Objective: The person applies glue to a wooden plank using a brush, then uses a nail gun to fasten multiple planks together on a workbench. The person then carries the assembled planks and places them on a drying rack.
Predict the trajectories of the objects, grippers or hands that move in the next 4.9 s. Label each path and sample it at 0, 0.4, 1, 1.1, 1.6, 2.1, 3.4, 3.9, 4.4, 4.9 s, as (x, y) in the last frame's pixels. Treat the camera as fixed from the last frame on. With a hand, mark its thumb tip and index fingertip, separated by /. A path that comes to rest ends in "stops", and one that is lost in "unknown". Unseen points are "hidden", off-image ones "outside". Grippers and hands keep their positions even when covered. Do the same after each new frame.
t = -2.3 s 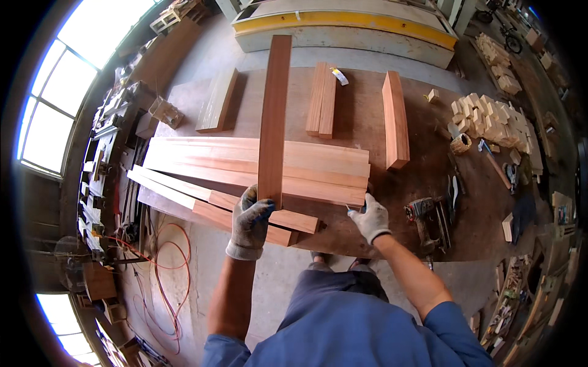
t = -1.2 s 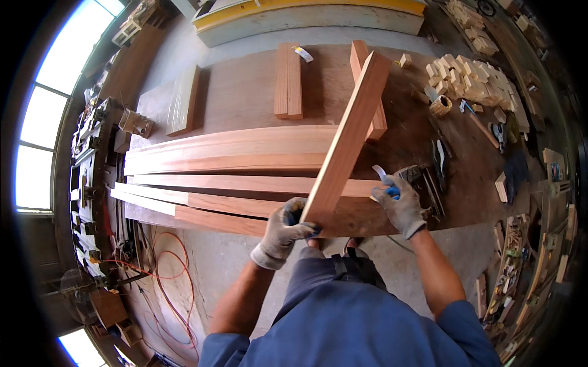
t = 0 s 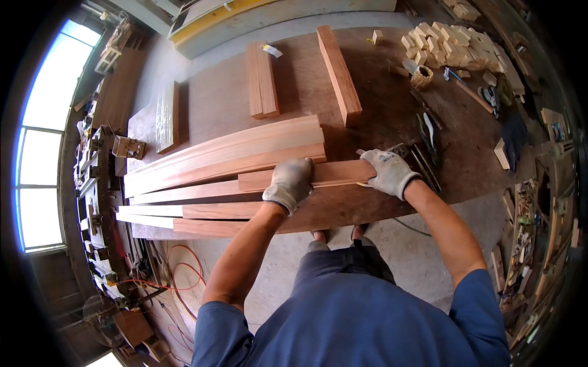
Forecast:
long reddish wooden plank: (234, 188) (235, 188) (233, 187) (232, 189) (239, 187) (245, 185) stops
gray pneumatic nail gun: (412, 163) (412, 163) (412, 163) (412, 163) (400, 165) (438, 159) (408, 167) (407, 166) (409, 170) (409, 173)
left hand: (309, 185)/(307, 169) (310, 187)/(309, 169) (308, 188)/(307, 167) (312, 193)/(310, 162) (356, 181)/(359, 162) (357, 183)/(363, 160) stops
right hand: (371, 178)/(364, 158) (368, 181)/(363, 160) (372, 179)/(367, 158) (387, 176)/(387, 156) (392, 193)/(406, 165) (434, 187)/(432, 165) (407, 184)/(401, 178) (406, 184)/(401, 178) (407, 188)/(403, 182) (411, 191)/(406, 187)

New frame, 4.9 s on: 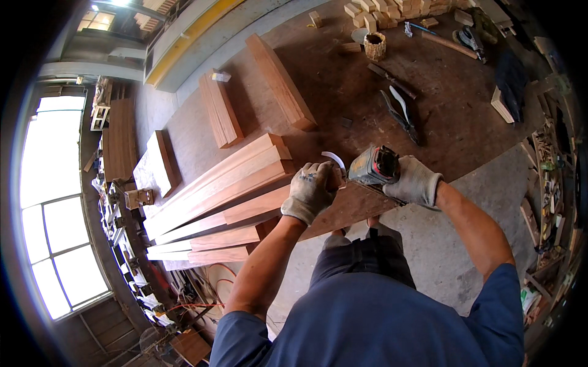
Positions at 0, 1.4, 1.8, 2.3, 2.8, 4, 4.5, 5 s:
short reddish wooden plank: (278, 197) (332, 177) (343, 172) (349, 171) (358, 166) (362, 166) (365, 162) (349, 169)
long reddish wooden plank: (221, 218) (258, 203) (265, 198) (266, 196) (269, 193) (266, 191) (267, 190) (259, 197)
gray pneumatic nail gun: (377, 169) (387, 145) (329, 136) (252, 168) (246, 179) (262, 181) (258, 187) (273, 144)
left hand: (333, 183)/(332, 164) (327, 181)/(330, 170) (330, 175)/(330, 165) (330, 160)/(339, 155) (342, 164)/(346, 156) (345, 163)/(345, 154) (346, 157)/(346, 145) (333, 170)/(335, 164)
right hand: (387, 185)/(383, 180) (386, 171)/(387, 153) (336, 163)/(331, 139) (260, 186)/(268, 171) (257, 193)/(262, 179) (271, 181)/(278, 178) (267, 198)/(271, 168) (281, 173)/(278, 132)

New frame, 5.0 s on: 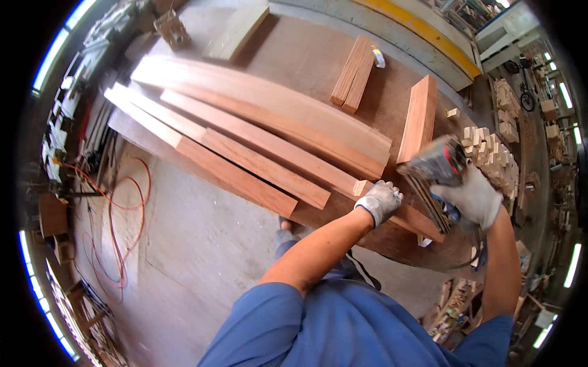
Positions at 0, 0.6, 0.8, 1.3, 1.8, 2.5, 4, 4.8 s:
short reddish wooden plank: (402, 213) (338, 172) (333, 168) (288, 159) (283, 156) (295, 160) stops
long reddish wooden plank: (303, 160) (259, 139) (252, 133) (210, 121) (213, 119) (225, 123) (204, 117) (204, 117)
gray pneumatic nail gun: (438, 172) (449, 238) (440, 222) (434, 229) (437, 235) stops
short reddish wooden plank: (246, 32) (246, 32) (246, 32) (246, 32) (246, 32) (246, 32) (246, 32) (267, 26)
long reddish wooden plank: (266, 121) (266, 121) (266, 121) (266, 121) (260, 113) (264, 119) (276, 138) (268, 143)
left hand: (392, 203)/(393, 201) (374, 202)/(386, 185) (383, 204)/(391, 195) (347, 194)/(341, 181) (332, 196)/(335, 171) (341, 189)/(342, 173) (258, 81)/(244, 72) (277, 59)/(246, 57)
right hand: (435, 194)/(440, 167) (443, 240)/(446, 241) (432, 235)/(441, 231) (415, 219)/(426, 211) (359, 186)/(366, 176) (355, 179)/(367, 166) (408, 228)/(425, 210) (392, 237)/(422, 218)

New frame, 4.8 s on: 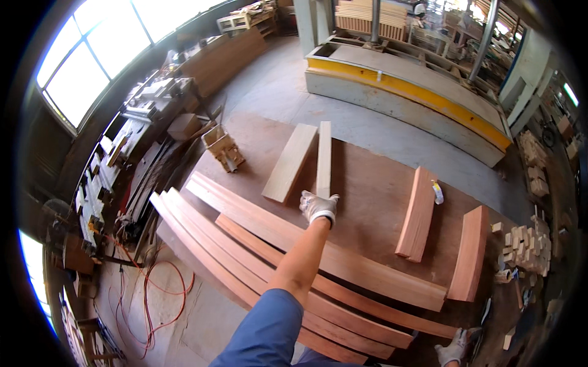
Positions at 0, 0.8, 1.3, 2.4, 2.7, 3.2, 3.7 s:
gray pneumatic nail gun: (470, 344) (470, 344) (470, 344) (470, 344) (470, 344) (472, 336) (462, 330)
short reddish wooden plank: (324, 161) (407, 211) (506, 323) (439, 330) (436, 329) (444, 331) (444, 332)
long reddish wooden plank: (331, 288) (348, 297) (408, 339) (375, 309) (372, 307) (373, 306) (384, 312)
left hand: (335, 198)/(303, 192) (382, 259)/(381, 262) outside/(461, 355) (421, 329)/(429, 315) (418, 325)/(424, 315) (426, 337)/(445, 309) (444, 335)/(455, 320)
right hand: (435, 349)/(462, 328) (439, 335)/(447, 325) (472, 351)/(468, 339) (454, 336)/(458, 323) (449, 337)/(455, 325) (464, 339)/(476, 324) (447, 342)/(462, 329)

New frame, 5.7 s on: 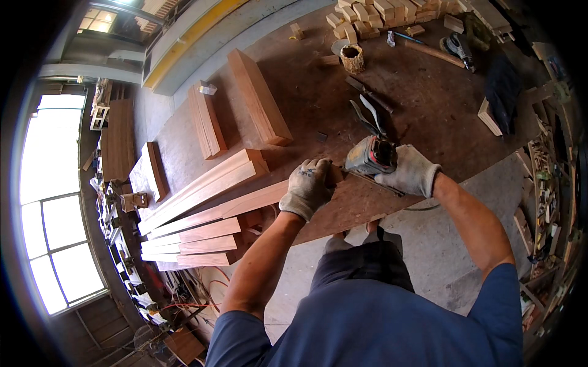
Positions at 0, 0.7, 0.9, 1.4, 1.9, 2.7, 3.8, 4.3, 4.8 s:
gray pneumatic nail gun: (374, 159) (376, 163) (375, 166) (419, 161) (426, 149) (234, 161) (237, 174) (236, 175) (240, 186)
short reddish wooden plank: (278, 193) (279, 193) (280, 193) (312, 179) (330, 170) (335, 166) (339, 162) (340, 161) (347, 160)
long reddish wooden plank: (219, 212) (219, 212) (220, 212) (243, 201) (250, 198) (249, 193) (252, 187) stops
right hand: (378, 177)/(376, 167) (380, 182)/(379, 174) (380, 185)/(379, 176) (417, 178)/(413, 153) (424, 166)/(427, 151) (251, 171)/(256, 156) (250, 174)/(255, 159) (247, 176)/(252, 158) (248, 182)/(251, 164)

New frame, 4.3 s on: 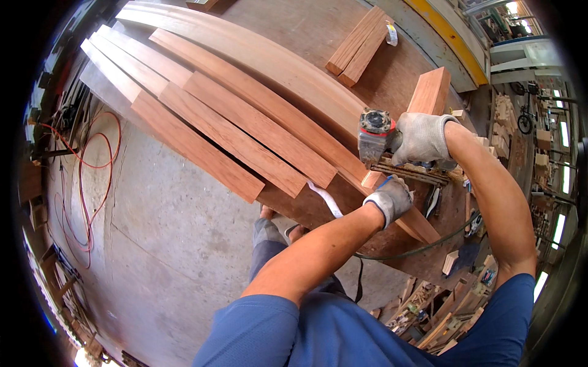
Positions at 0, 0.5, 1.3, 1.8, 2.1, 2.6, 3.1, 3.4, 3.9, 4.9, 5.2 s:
gray pneumatic nail gun: (383, 143) (371, 151) (371, 153) (457, 164) (480, 254) (426, 242) (431, 247) (432, 252) stops
short reddish wooden plank: (407, 211) (407, 214) (408, 214) (406, 211) (386, 194) (383, 195) (384, 196) (385, 197) (379, 188) (364, 180) (364, 180)
long reddish wooden plank: (303, 125) (301, 123) (301, 123) (309, 128) (316, 136) (351, 154) (357, 156) (355, 159) (308, 133) (292, 119) (292, 119)
left hand: (402, 202)/(401, 197) (404, 202)/(403, 198) (405, 200)/(404, 195) (392, 197)/(395, 195) (361, 175)/(371, 167) (387, 221)/(412, 199) (391, 220)/(408, 207) (394, 219)/(407, 209) (388, 230)/(404, 210) (301, 245)/(298, 230) (326, 251)/(327, 236)
right hand: (400, 164)/(409, 156) (394, 167)/(401, 156) (393, 171)/(401, 159) (454, 189)/(455, 179) (470, 263)/(471, 256) (415, 249)/(429, 241) (414, 251)/(429, 244) (403, 251)/(415, 242) (409, 225)/(422, 212) (406, 217)/(416, 215) (407, 216)/(410, 217)

